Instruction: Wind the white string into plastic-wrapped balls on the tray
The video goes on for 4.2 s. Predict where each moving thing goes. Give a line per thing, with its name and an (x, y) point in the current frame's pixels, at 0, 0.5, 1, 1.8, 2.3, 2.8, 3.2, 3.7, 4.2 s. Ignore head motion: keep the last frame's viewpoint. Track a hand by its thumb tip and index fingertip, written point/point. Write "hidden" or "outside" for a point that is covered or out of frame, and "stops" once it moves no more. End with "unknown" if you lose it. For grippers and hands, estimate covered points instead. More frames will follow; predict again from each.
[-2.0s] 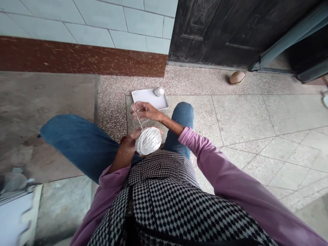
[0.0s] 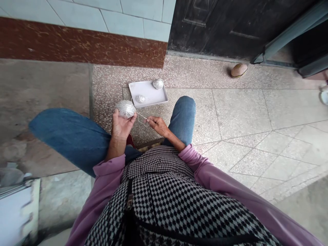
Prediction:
large white string ball: (126, 109) (140, 116) (148, 125) (136, 116) (145, 122) (140, 117) (131, 115) (148, 125) (146, 126)
left hand: (117, 104)/(124, 108) (142, 116)/(137, 111) (148, 126)/(147, 124) (136, 115)/(133, 114) (145, 120)/(144, 120) (140, 116)/(139, 115) (133, 114)/(128, 113) (148, 124)/(145, 125) (144, 124)/(148, 118)
right hand: (139, 119)/(144, 126) (136, 114)/(146, 118) (133, 109)/(147, 114) (142, 124)/(146, 129) (136, 108)/(149, 114) (139, 117)/(147, 123) (140, 131)/(145, 136) (145, 111)/(151, 118) (140, 110)/(152, 119)

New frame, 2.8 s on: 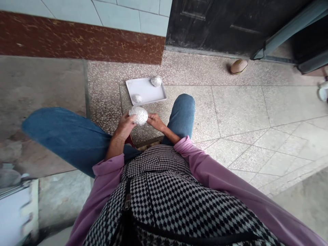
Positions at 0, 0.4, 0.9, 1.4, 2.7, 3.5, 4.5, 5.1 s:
large white string ball: (138, 115) (130, 113) (147, 124) (145, 125) outside (119, 108) (136, 114) (134, 112)
left hand: (139, 115)/(137, 113) (131, 112)/(126, 112) (147, 123)/(144, 124) (142, 122)/(147, 117) outside (109, 103)/(116, 107) (134, 115)/(131, 110) (136, 114)/(130, 108)
right hand: (137, 116)/(146, 121) (139, 130)/(144, 135) (144, 110)/(150, 116) (139, 109)/(150, 117) (180, 69)/(179, 74) (134, 114)/(136, 120) unknown

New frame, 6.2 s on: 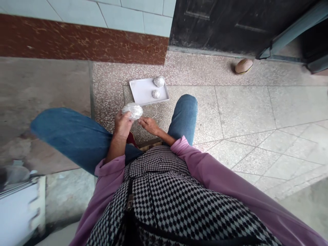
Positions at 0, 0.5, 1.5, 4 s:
large white string ball: (133, 111) (138, 115) (113, 105) (128, 110)
left hand: (131, 111)/(126, 110) (142, 117)/(135, 110) (102, 103)/(109, 107) (134, 111)/(126, 108)
right hand: (134, 118)/(140, 125) (137, 105)/(148, 112) (138, 112)/(145, 121) (134, 122)/(144, 128)

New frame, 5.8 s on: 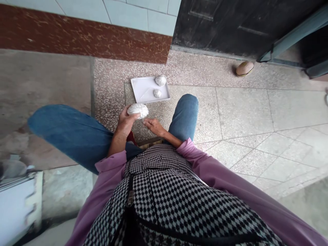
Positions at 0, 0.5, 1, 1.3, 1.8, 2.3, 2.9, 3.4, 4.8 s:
large white string ball: (138, 111) (147, 118) (143, 115) (137, 112) (146, 117) (139, 111) (143, 114) (147, 120) (144, 114)
left hand: (141, 113)/(134, 106) (148, 120)/(146, 113) (142, 115)/(142, 113) (141, 114)/(133, 107) (145, 116)/(146, 115) (139, 112)/(136, 105) (145, 118)/(141, 110) (145, 118)/(147, 112) (143, 117)/(141, 107)
right hand: (139, 122)/(144, 128) (143, 109)/(151, 116) unknown

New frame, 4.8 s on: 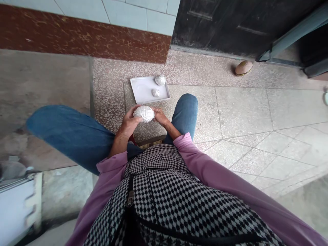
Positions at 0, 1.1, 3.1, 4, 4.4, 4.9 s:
large white string ball: (144, 113) (134, 109) (113, 101) (144, 115) (146, 117) (142, 113)
left hand: (143, 117)/(141, 107) (133, 114)/(131, 106) (119, 104)/(102, 99) (146, 119)/(141, 110) (149, 117)/(146, 114) (144, 115)/(137, 107)
right hand: (142, 108)/(149, 114) (135, 107)/(146, 117) (211, 78)/(206, 80) (140, 105)/(148, 114) (143, 101)/(153, 112) (139, 116)/(148, 124)

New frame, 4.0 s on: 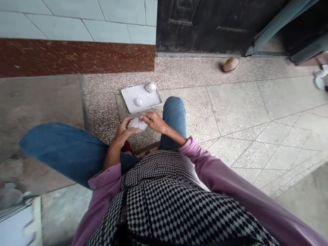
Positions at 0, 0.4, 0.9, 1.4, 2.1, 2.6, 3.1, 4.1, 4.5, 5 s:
large white string ball: (137, 124) (140, 126) (135, 122) (138, 124) (142, 127) (131, 121) (144, 129) (130, 122) (140, 129) (135, 125)
right hand: (131, 116)/(141, 123) (135, 111)/(146, 120) (133, 126)/(142, 132) (135, 115)/(146, 123) (139, 117)/(146, 122) (129, 129)/(140, 135) (128, 113)/(145, 118) (129, 129)/(140, 134) (134, 112)/(145, 121) (134, 120)/(144, 127)

